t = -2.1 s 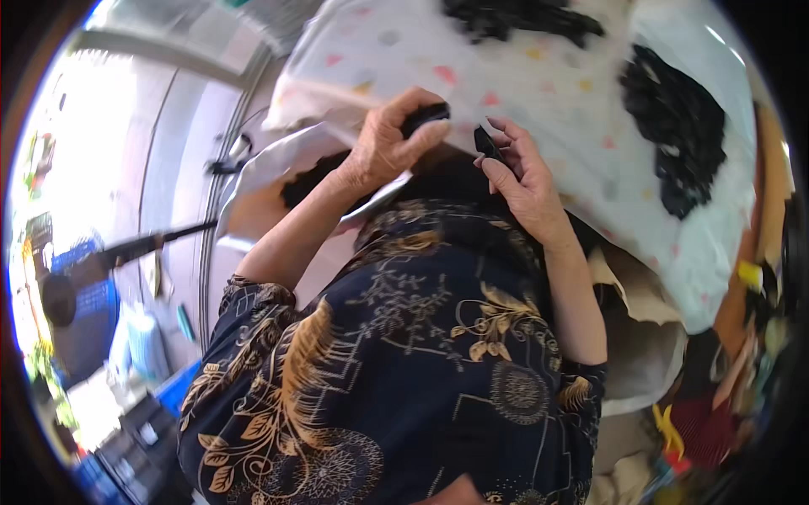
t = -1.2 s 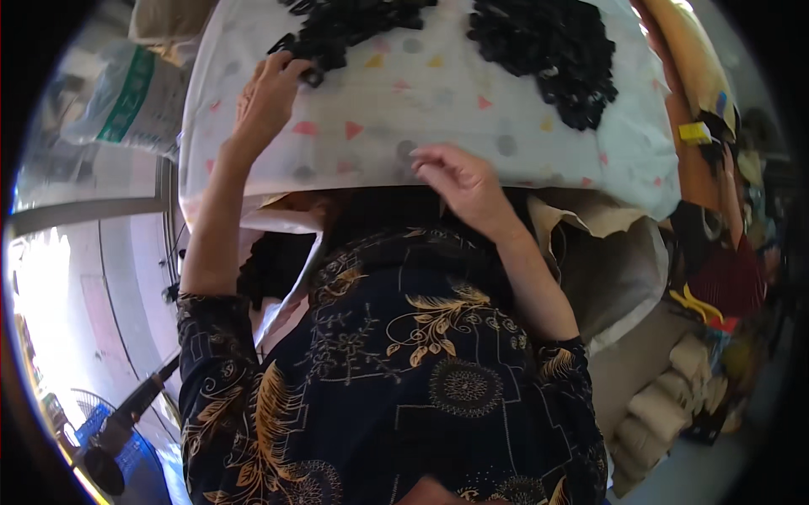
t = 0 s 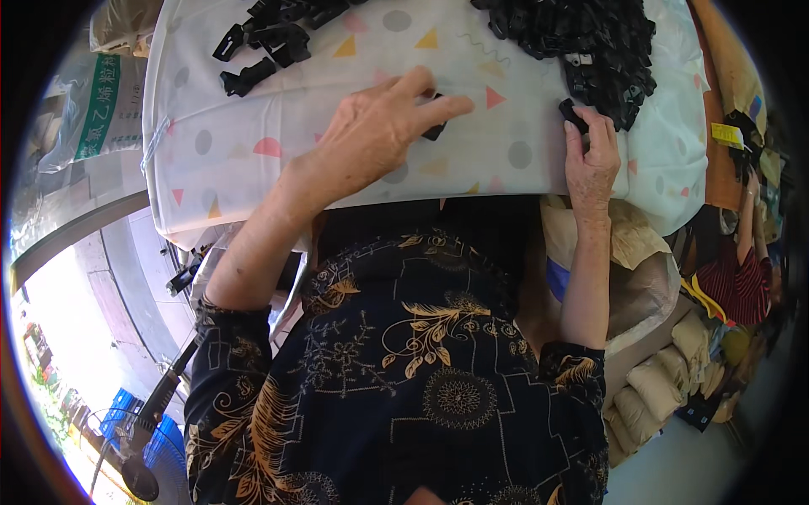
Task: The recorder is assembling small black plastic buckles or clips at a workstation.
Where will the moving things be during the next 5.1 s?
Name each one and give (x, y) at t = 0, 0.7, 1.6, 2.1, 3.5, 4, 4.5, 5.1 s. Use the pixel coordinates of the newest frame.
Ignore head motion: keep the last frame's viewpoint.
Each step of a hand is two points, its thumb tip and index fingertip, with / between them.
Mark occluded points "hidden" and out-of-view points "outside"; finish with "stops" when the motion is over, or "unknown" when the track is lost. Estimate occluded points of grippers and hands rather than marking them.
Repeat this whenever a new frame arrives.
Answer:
black plastic buckle frame: (434, 124) (432, 110) (451, 112) stops
black plastic buckle insert: (573, 115) (445, 110) hidden hidden hidden hidden hidden hidden
black plastic buckle frame: hidden hidden hidden (257, 74) (440, 75) (455, 61) (460, 65) (447, 61)
black plastic buckle insert: hidden hidden hidden (571, 63) (518, 83) (494, 64) (488, 64) (459, 70)
left hand: (413, 124)/(449, 99) (432, 123)/(438, 97) (546, 254)/(542, 242) (240, 93)/(224, 68) (424, 68)/(447, 63) (451, 61)/(438, 54) (447, 86)/(446, 61) (442, 83)/(439, 59)
right hand: (572, 123)/(578, 110) (458, 127)/(450, 104) (619, 191)/(582, 226) (569, 68)/(569, 47) (524, 95)/(523, 77) (503, 78)/(504, 56) (501, 72)/(496, 50) (482, 86)/(464, 62)

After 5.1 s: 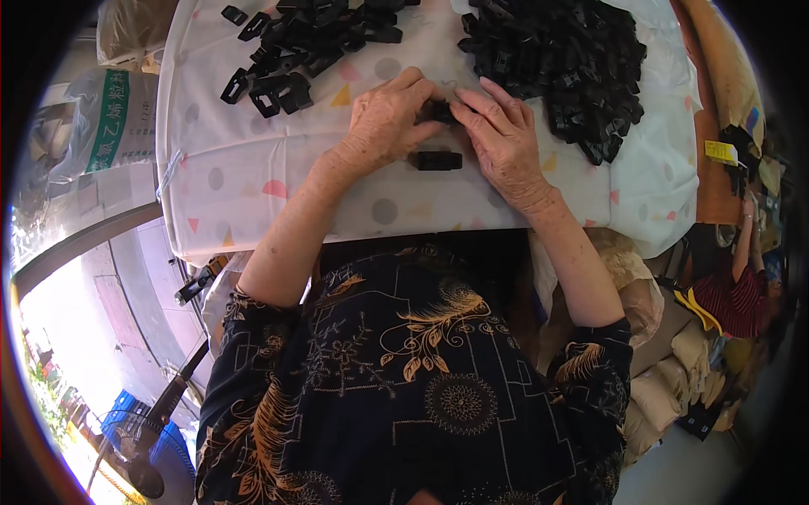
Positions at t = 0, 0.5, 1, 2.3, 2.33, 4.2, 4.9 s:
black plastic buckle frame: (436, 112) (424, 164) stops
black plastic buckle frame: hidden (297, 93) (316, 79) (443, 109) (443, 108) (419, 150) (419, 150)
black plastic buckle insert: hidden hidden (527, 87) (516, 113) (513, 110) hidden hidden
black plastic buckle frame: hidden hidden hidden hidden hidden (405, 93) (430, 100)
black plastic buckle insert: hidden hidden hidden hidden hidden (501, 115) (455, 99)
left hand: (434, 126)/(432, 102) (382, 129)/(365, 107) (338, 89)/(315, 86) (431, 121)/(429, 93) (431, 121)/(429, 93) (395, 97)/(393, 76) (432, 117)/(434, 92)
right hand: (471, 128)/(454, 108) (520, 105)/(518, 80) (518, 108)/(522, 100) (515, 128)/(512, 106) (511, 125)/(508, 102) (511, 121)/(507, 105) (473, 108)/(459, 92)

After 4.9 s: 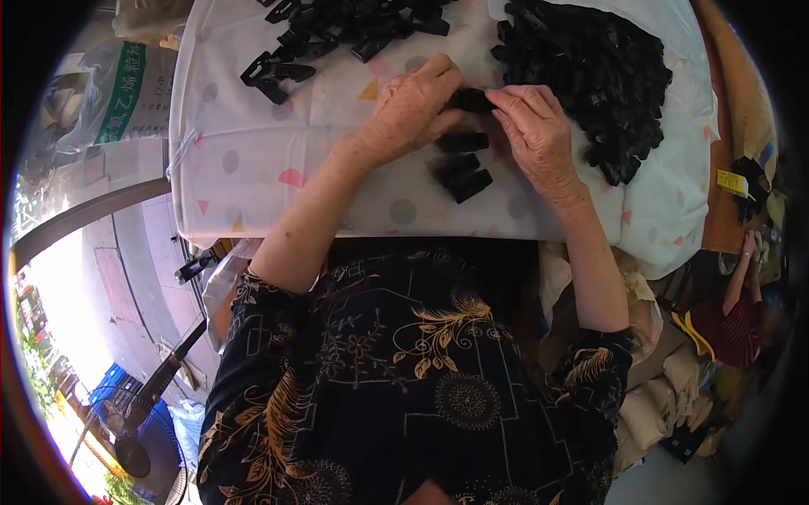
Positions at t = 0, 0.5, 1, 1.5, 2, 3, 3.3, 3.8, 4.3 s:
black plastic buckle frame: (470, 186) (470, 186) (470, 186) (470, 186) (470, 186) (470, 186) (473, 187) (452, 180) (257, 292)
black plastic buckle frame: (464, 141) (464, 141) (464, 141) (464, 141) (464, 141) (464, 141) (451, 155) hidden hidden
black plastic buckle frame: (466, 100) (467, 98) (449, 126) (449, 126) (449, 126) (449, 126) (449, 126) (441, 144) hidden
black plastic buckle frame: hidden hidden (294, 59) (307, 83) (447, 77) (452, 85) (469, 87) (455, 101) (286, 264)
black plastic buckle insert: hidden hidden hidden (530, 112) (529, 120) (468, 89) hidden hidden hidden
left hand: (460, 115)/(464, 90) (456, 104)/(456, 80) (310, 98)/(318, 73) (305, 82)/(306, 70) (438, 68)/(449, 52) (453, 95)/(452, 69) (471, 176)/(452, 118) (454, 167)/(456, 133) (274, 287)/(258, 260)
right hand: (502, 112)/(491, 94) (494, 119)/(479, 90) (573, 142)/(564, 121) (545, 127)/(532, 107) (541, 133)/(540, 114) (489, 110)/(473, 86) (492, 121)/(463, 88) (473, 114)/(448, 93) (306, 256)/(280, 243)

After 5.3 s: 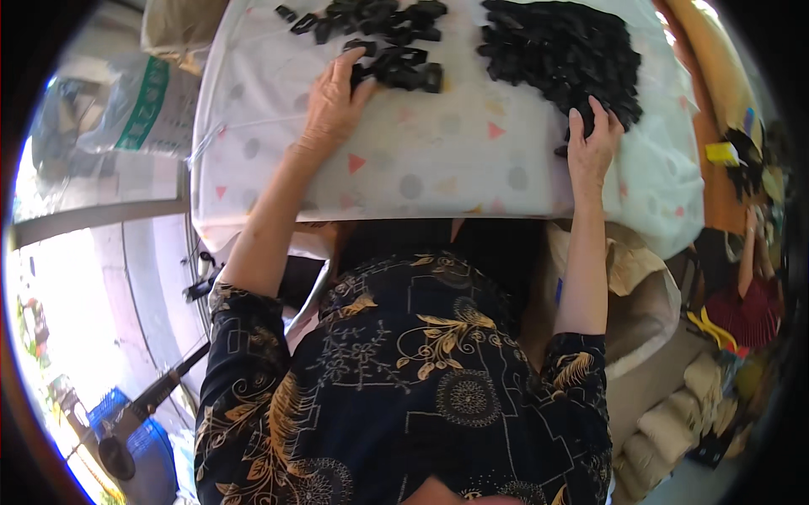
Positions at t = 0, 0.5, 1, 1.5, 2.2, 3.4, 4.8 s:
black plastic buckle frame: (358, 73) (325, 86) (355, 123) (372, 139) (435, 154) (444, 151) (444, 156)
black plastic buckle insert: hidden (516, 116) (512, 113) (512, 118) (479, 136) hidden hidden
left hand: (369, 78)/(360, 55) (340, 89)/(329, 75) (361, 135)/(351, 121) (367, 156)/(355, 129) (424, 170)/(428, 141) (424, 144)/(417, 117) (439, 117)/(463, 100)
right hand: (575, 110)/(591, 98) (561, 96)/(566, 84) (523, 128)/(522, 111) (522, 130)/(520, 116) (489, 142)/(478, 123) (473, 170)/(467, 141) (505, 104)/(492, 97)

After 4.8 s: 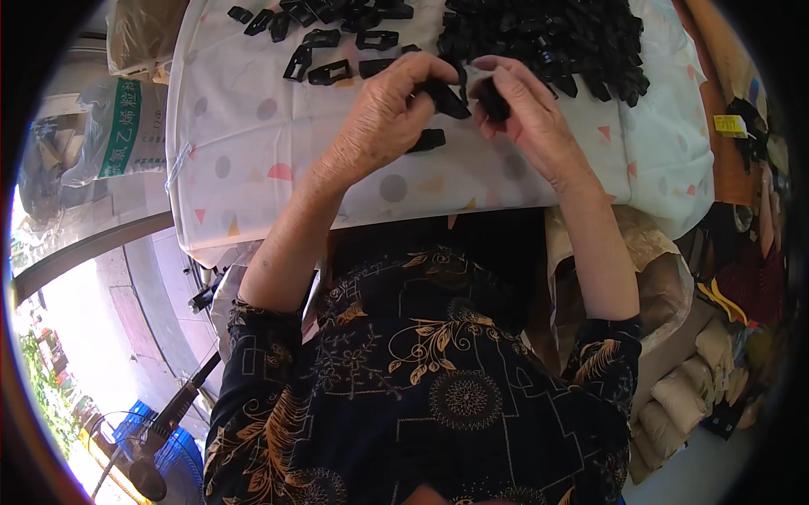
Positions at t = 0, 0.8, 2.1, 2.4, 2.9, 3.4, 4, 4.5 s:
black plastic buckle frame: (445, 97) (427, 105) (420, 81) (442, 97) (438, 107) (444, 109) (440, 118) (457, 136)
black plastic buckle insert: (492, 100) (470, 87) (528, 29) hidden hidden hidden hidden hidden
black plastic buckle insert: hidden hidden hidden hidden (502, 108) (489, 102) (458, 120) hidden
left hand: (421, 99)/(446, 78) (429, 112)/(446, 90) (434, 76)/(434, 57) (446, 105)/(442, 91) (434, 120)/(430, 92) (430, 122)/(426, 98) (440, 132)/(438, 105) (401, 113)/(394, 89)
right hand: (494, 79)/(479, 71) (466, 81)/(462, 70) (502, 32)/(500, 17) (489, 19)/(481, 10) (532, 94)/(518, 75) (497, 119)/(485, 94) (476, 135)/(461, 114) (549, 95)/(551, 71)

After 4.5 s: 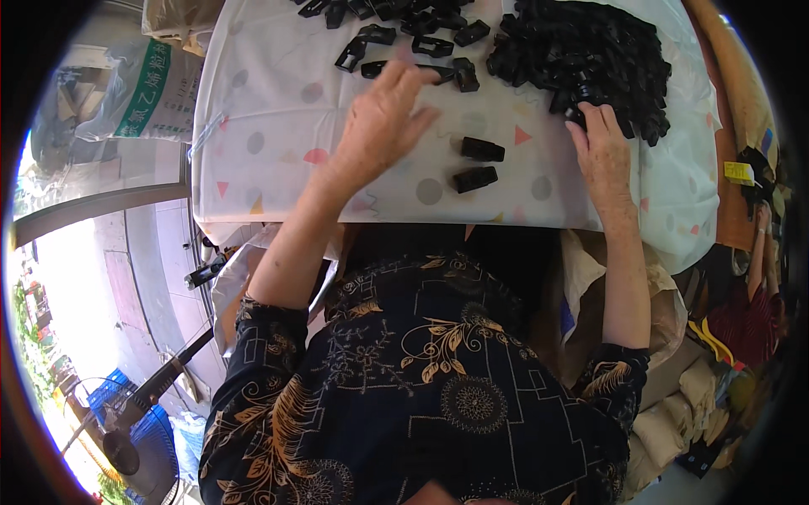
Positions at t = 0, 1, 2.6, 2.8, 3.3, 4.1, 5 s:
black plastic buckle frame: (434, 74) (494, 118) (518, 126) stops
black plastic buckle insert: (576, 116) (585, 131) hidden hidden hidden hidden hidden
black plastic buckle frame: hidden (456, 65) (463, 75) (467, 58) (458, 65) (498, 111) (478, 109)
black plastic buckle insert: hidden hidden (554, 82) (561, 109) (508, 108) (534, 109) (490, 111)
left hand: (438, 121)/(435, 96) (470, 126)/(474, 102) (446, 80)/(454, 61) (457, 81)/(459, 68) (441, 71)/(473, 71) (485, 119)/(491, 96) (480, 117)/(482, 95)
right hand: (574, 123)/(579, 101) (585, 145)/(588, 135) (556, 107)/(543, 88) (563, 119)/(563, 104) (517, 118)/(510, 98) (541, 123)/(539, 108) (506, 137)/(495, 115)

